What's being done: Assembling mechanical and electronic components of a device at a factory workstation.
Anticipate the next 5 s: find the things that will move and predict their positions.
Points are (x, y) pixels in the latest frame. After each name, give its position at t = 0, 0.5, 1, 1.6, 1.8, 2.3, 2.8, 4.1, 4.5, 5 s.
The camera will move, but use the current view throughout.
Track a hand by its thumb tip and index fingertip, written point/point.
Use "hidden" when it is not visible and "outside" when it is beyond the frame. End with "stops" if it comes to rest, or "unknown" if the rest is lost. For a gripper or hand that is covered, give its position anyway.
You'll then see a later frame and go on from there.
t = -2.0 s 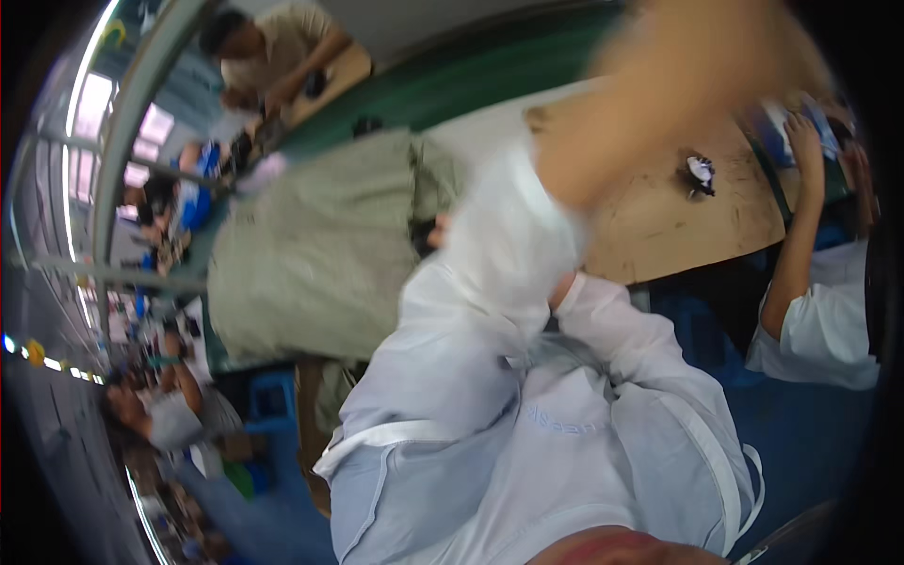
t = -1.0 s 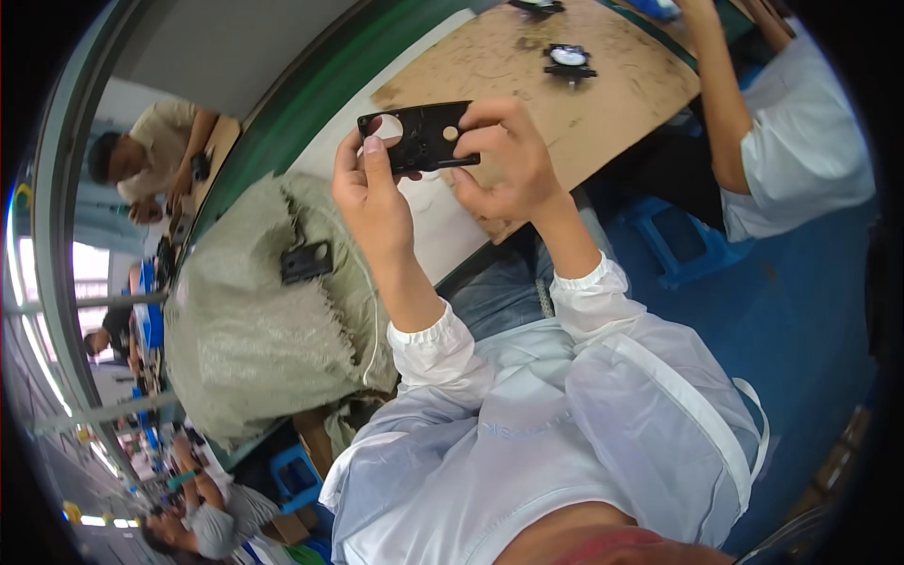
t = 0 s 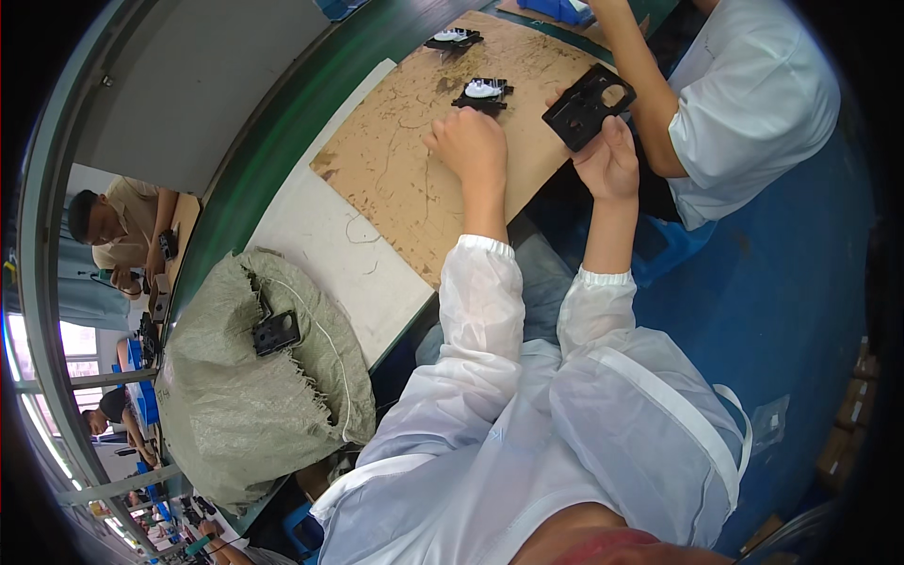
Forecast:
black plastic gearbox cover: (588, 107) (540, 106) (387, 176) (357, 200) (351, 205) (357, 204) (348, 212) (269, 153) (245, 193) (245, 193)
black base with white gears and crank: (483, 95) (447, 120) (382, 187) (368, 200) (369, 199) (377, 194) (377, 194) (312, 112) (296, 130) (255, 182)
black plastic gearbox cover: (275, 333) (275, 333) (275, 333) (275, 333) (275, 333) (275, 333) (275, 333) (263, 344) (259, 336) (343, 193)
left hand: (483, 115)/(474, 123) (445, 123)/(436, 128) (345, 179)/(365, 151) (334, 182)/(348, 177) (335, 183)/(349, 178) (343, 182)/(359, 177) (342, 180)/(357, 172) (301, 313)/(278, 299) (294, 321)/(276, 315) (306, 202)/(321, 194)
right hand: (612, 120)/(586, 85) (595, 119)/(572, 78) (434, 174)/(405, 117) (406, 184)/(377, 140) (402, 190)/(369, 144) (406, 183)/(375, 142) (397, 192)/(370, 146) (296, 90)/(315, 78) (285, 158)/(277, 145) (388, 165)/(358, 139)

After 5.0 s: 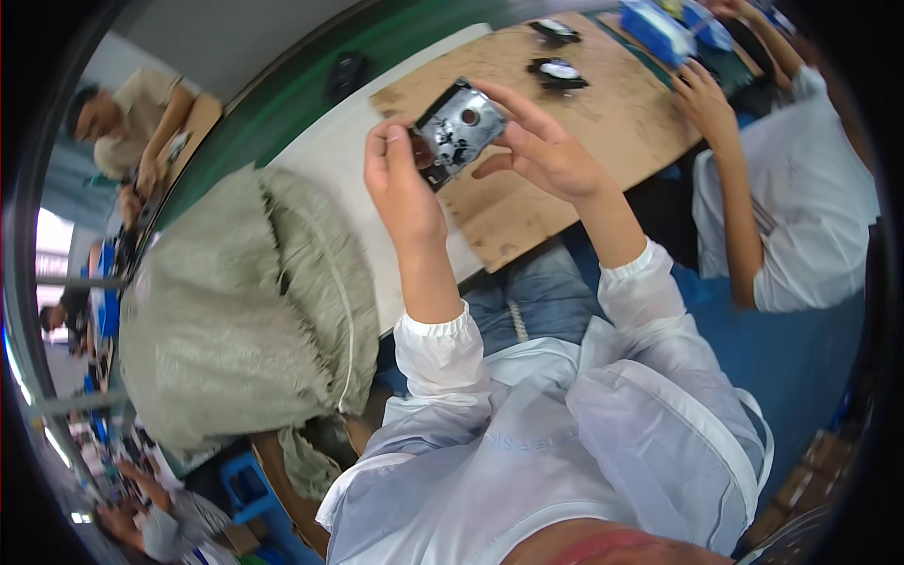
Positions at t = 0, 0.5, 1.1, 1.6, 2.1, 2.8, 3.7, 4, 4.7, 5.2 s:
black plastic gearbox cover: (455, 131) (609, 122) (678, 116) (684, 170) (652, 161) (542, 153) (542, 151) (532, 155) (423, 137) (381, 82)
black base with white gears and crank: (558, 72) (558, 72) (558, 72) (558, 70) (541, 145) (506, 162) (515, 158) (510, 161) (423, 134) (392, 111)
left hand: (391, 127)/(409, 125) (582, 151)/(546, 116) (562, 109)/(547, 111) (549, 85)/(542, 88) (491, 96)/(507, 109) (440, 113)/(479, 124) (457, 110)/(490, 117) (460, 113)/(488, 122) (385, 128)/(395, 132) (284, 278)/(280, 269)
right hand: (508, 123)/(471, 85) (619, 159)/(628, 106) (643, 148)/(692, 132) (683, 172)/(703, 145) (697, 134)/(648, 100) (562, 103)/(525, 83) (560, 101)/(515, 92) (537, 101)/(505, 96) (407, 94)/(401, 83) (368, 50)/(366, 23)

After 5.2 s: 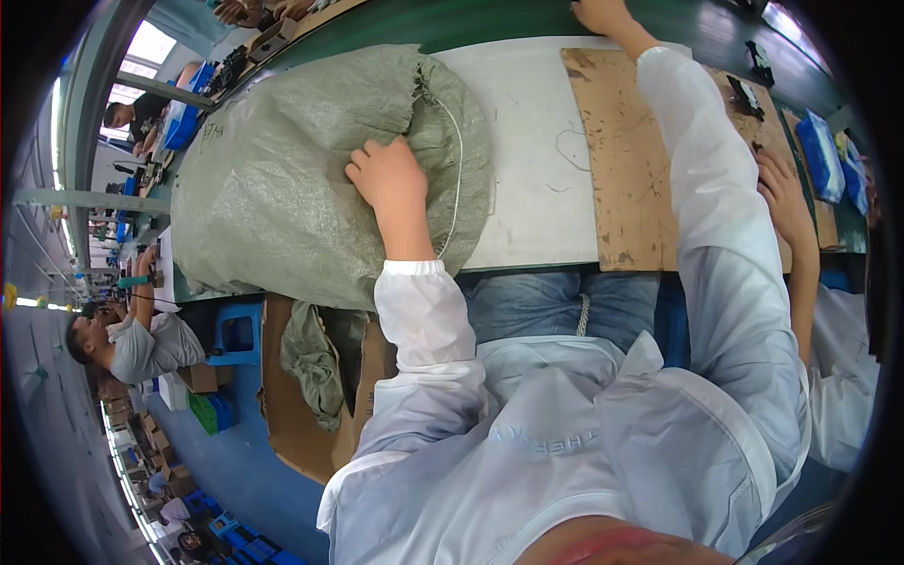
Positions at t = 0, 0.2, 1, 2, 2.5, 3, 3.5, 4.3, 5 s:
black plastic gearbox cover: (622, 49) (615, 20) (615, 20) (615, 20) (615, 20) (615, 20) hidden hidden hidden
black base with white gears and crank: (600, 75) (592, 61) (556, 14) (556, 14) (556, 14) (556, 14) hidden hidden hidden
black plastic gearbox cover: hidden hidden (802, 252) (781, 261) (748, 218) (735, 204) (721, 200) (640, 117) (584, 14)
black base with white gears and crank: hidden (767, 174) (767, 174) (689, 163) (688, 176) (689, 178) (681, 180) (630, 118) (581, 15)
left hand: (396, 162)/(395, 151) (391, 159)/(392, 144) (738, 177)/(726, 173) (653, 99)/(675, 106) (650, 106)/(666, 124) (653, 110)/(666, 130) (644, 115)/(660, 131) (614, 126)/(607, 100) (338, 169)/(302, 135)
right hand: (575, 1)/outside (531, 28)/(518, 4) (803, 260)/(793, 209) (741, 263)/(781, 219) (750, 209)/(733, 190) (738, 199)/(727, 177) (715, 198)/(713, 174) (643, 100)/(650, 55) (418, 109)/(399, 86)

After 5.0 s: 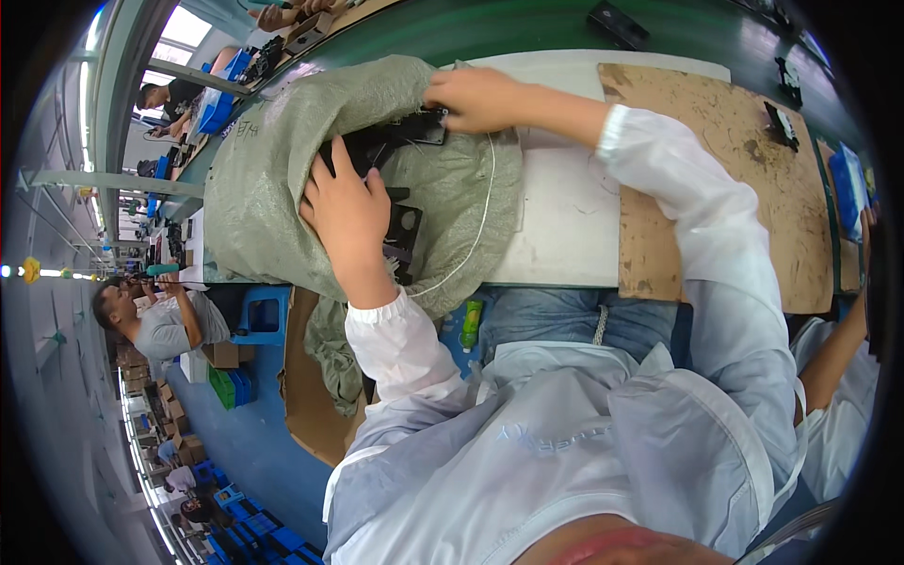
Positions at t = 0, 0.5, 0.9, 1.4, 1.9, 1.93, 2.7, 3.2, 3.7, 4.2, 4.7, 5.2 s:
black plastic gearbox cover: (421, 127) (529, 89) (758, 259) (762, 265) (732, 217) (731, 215) (689, 180) (693, 185) (682, 182) (666, 196) (658, 118) (644, 12)
black base with white gears and crank: (780, 126) (780, 126) (780, 126) (766, 104) (669, 175) (663, 185) (653, 177) (661, 186) (657, 184) (653, 186) (646, 117) (640, 10)
left hand: (372, 172)/(338, 137) (510, 110)/(495, 102) (760, 125)/(749, 111) (759, 93)/(750, 83) (659, 136)/(649, 126) (656, 141)/(645, 130) (621, 112)/(643, 134) (631, 117)/(653, 142) (624, 121)/(643, 147) (617, 134)/(637, 155) (602, 126)/(603, 114) (455, 147)/(448, 134)
right hand: (454, 117)/(436, 92) (555, 114)/(556, 83) (743, 281)/(776, 266) (744, 283)/(768, 270) (722, 230)/(747, 215) (726, 227)/(750, 213) (708, 208)/(692, 163) (714, 210)/(697, 166) (703, 205)/(691, 164) (686, 219)/(679, 180) (668, 136)/(670, 109) (646, 20)/(660, 10)

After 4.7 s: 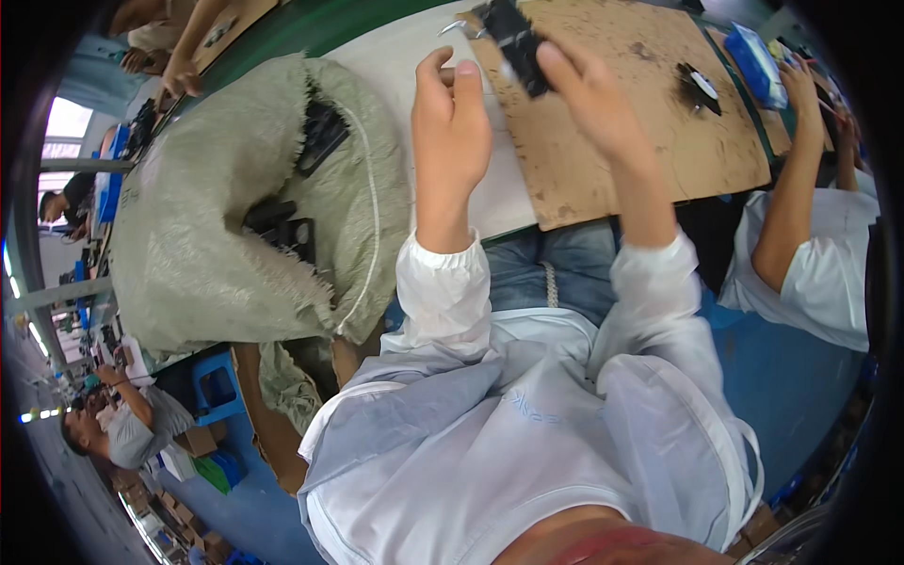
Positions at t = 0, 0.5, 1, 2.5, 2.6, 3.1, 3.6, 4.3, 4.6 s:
black plastic gearbox cover: (517, 42) outside outside hidden hidden outside outside stops
black base with white gears and crank: (504, 45) outside outside hidden hidden outside outside stops
black plastic gearbox cover: (323, 137) (325, 132) (307, 99) (613, 127) (613, 127) (598, 119) (711, 115) (755, 152) (708, 131)
black base with white gears and crank: hidden hidden hidden hidden hidden (659, 23) (659, 23) (670, 23) (571, 77)
left hand: (456, 66)/(456, 57) (324, 152)/(313, 142) (339, 118)/(329, 113) outside outside outside (632, 27)/(619, 19) (655, 14)/(648, 4) (537, 21)/(563, 23)
right hand: (533, 54)/(529, 32) outside (443, 2)/outside outside outside (578, 146)/(588, 86) (715, 145)/(686, 95) (747, 158)/(728, 110) (693, 119)/(650, 65)

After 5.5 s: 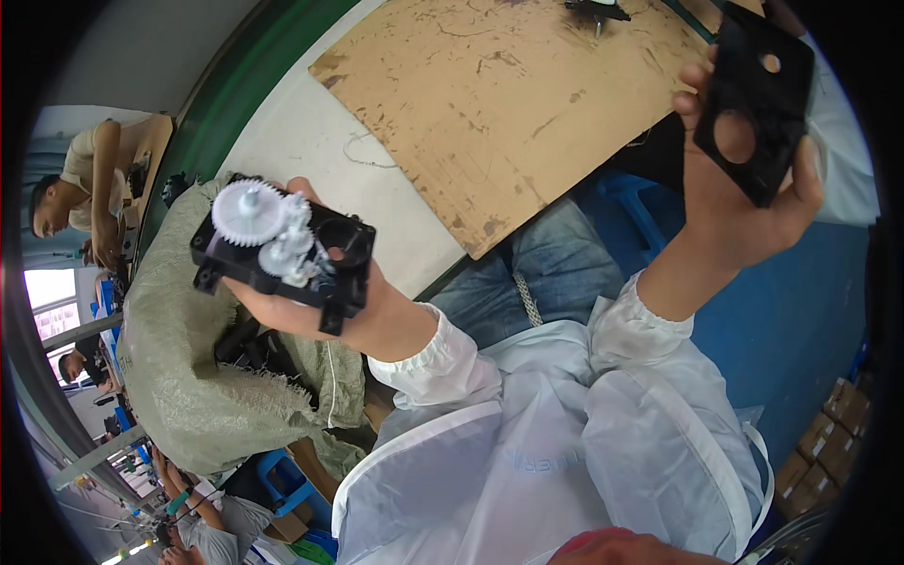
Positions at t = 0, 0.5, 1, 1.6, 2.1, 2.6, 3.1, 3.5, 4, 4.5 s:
black plastic gearbox cover: (756, 103) (324, 209) (318, 239) (388, 189) (356, 175) (346, 168) (301, 48) (311, 15) (139, 126) (139, 126)
black base with white gears and crank: (282, 251) (372, 191) (355, 208) (379, 193) (349, 181) (338, 158) (288, 62) (309, 21) (132, 135) (132, 135)
black plastic gearbox cover: (250, 253) (250, 253) (250, 253) (250, 253) (250, 253) (250, 253) (250, 253) (254, 242) (392, 58) (615, 48)
left hand: (215, 274)/(223, 211) (287, 167)/(340, 129) (283, 160)/(327, 135) (344, 115)/(372, 110) (348, 109)/(373, 99) (486, 138)/(440, 97) (290, 197)/(258, 190) (266, 268)/(253, 268) (466, 117)/(453, 79) (488, 34)/(476, 45)
right hand: (822, 179)/(764, 51) (475, 127)/(415, 71) (464, 133)/(403, 83) (487, 86)/(422, 79) (461, 94)/(430, 59) (504, 29)/(456, 19) outside/(328, 2) outside (450, 35)/(408, 64) (627, 38)/(579, 23)

